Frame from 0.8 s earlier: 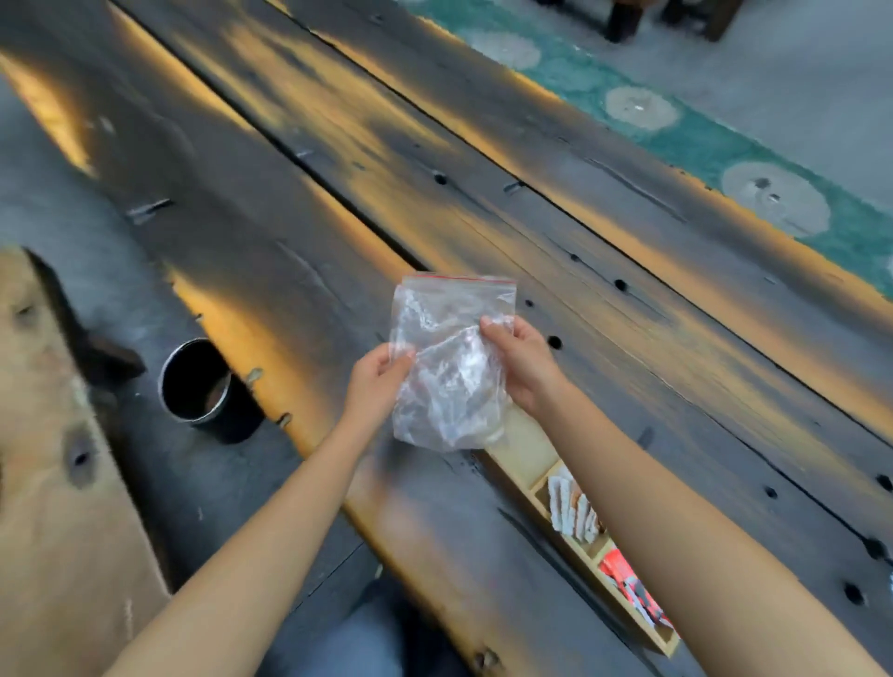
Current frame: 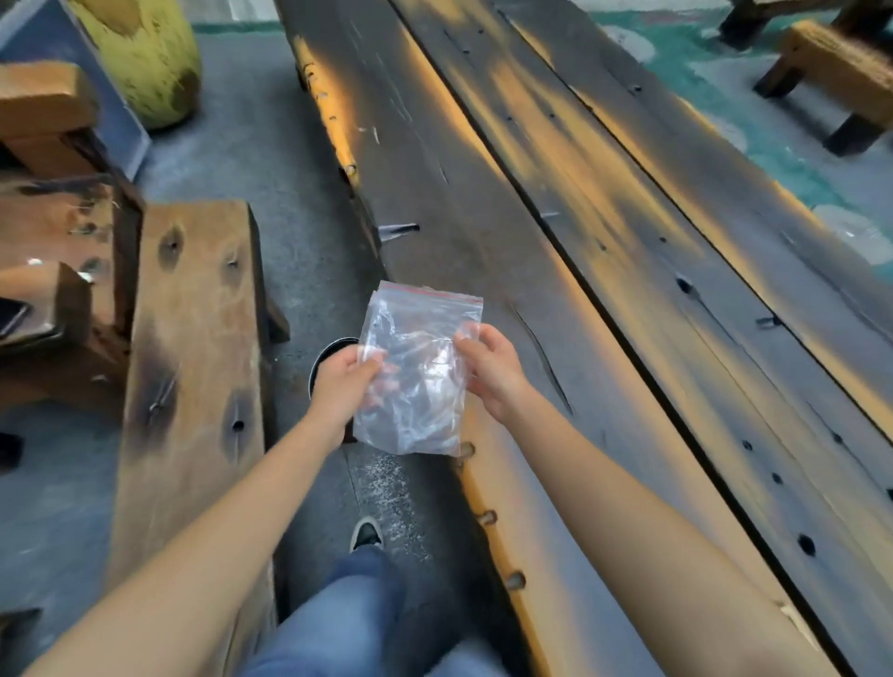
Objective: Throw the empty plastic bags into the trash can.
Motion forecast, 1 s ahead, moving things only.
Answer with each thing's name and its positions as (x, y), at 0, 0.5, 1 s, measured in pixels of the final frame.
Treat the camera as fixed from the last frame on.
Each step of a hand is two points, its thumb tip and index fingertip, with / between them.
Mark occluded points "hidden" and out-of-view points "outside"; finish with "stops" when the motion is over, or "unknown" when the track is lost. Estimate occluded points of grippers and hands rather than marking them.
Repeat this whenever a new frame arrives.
clear plastic zip bags: (416, 370) (328, 316) (330, 352)
left hand: (380, 355)/(388, 357) (310, 304)/(311, 310) (320, 346)/(322, 347)
right hand: (455, 340)/(455, 336) (395, 303)/(399, 272) (394, 296)/(394, 270)

